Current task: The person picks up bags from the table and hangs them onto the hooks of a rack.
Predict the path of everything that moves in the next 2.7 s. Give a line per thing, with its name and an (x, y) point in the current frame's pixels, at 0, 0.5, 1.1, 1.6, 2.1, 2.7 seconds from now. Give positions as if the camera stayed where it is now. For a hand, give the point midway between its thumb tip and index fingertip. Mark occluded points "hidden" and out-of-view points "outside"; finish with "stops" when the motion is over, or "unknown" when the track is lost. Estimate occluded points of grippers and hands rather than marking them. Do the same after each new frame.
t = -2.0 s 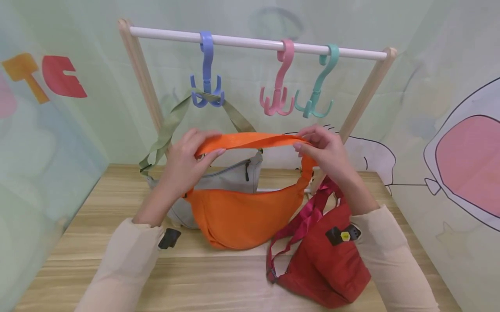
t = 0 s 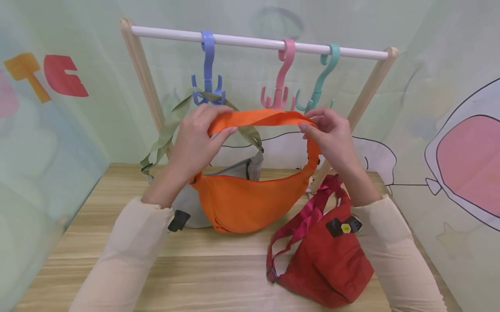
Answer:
orange shoulder bag: (249, 204) (250, 199) (251, 197) (254, 191) (256, 187) (257, 186)
left hand: (227, 122) (229, 116) (231, 107) (236, 97) (240, 88) (242, 87)
right hand: (291, 122) (293, 116) (297, 108) (300, 102) (305, 95) (302, 95)

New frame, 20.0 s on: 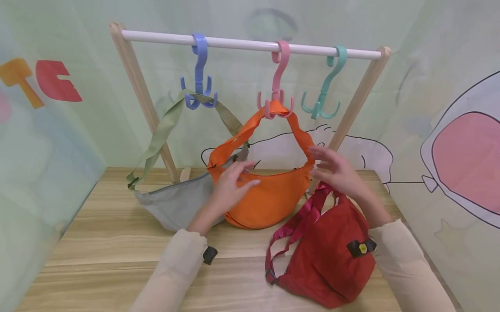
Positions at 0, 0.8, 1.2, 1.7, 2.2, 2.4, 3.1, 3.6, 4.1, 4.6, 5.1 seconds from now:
left hand: (249, 173) (257, 193) (262, 205) (268, 226) (273, 236) (274, 237) (274, 241) (270, 241) (266, 241) (264, 242) (271, 240)
right hand: (299, 161) (295, 188) (292, 202) (291, 216) (289, 222) (287, 222) (284, 226) (283, 228) (286, 231) (292, 228) (295, 229)

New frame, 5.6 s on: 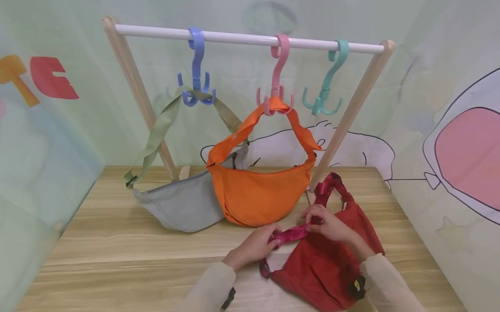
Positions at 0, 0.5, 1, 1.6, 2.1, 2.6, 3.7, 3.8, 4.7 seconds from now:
left hand: (272, 237) (273, 233) (273, 229) (264, 220) (261, 215) (259, 212) (259, 206) (261, 206) (275, 195)
right hand: (295, 226) (295, 224) (295, 223) (299, 223) (303, 221) (305, 220) (305, 215) (304, 214) (305, 200)

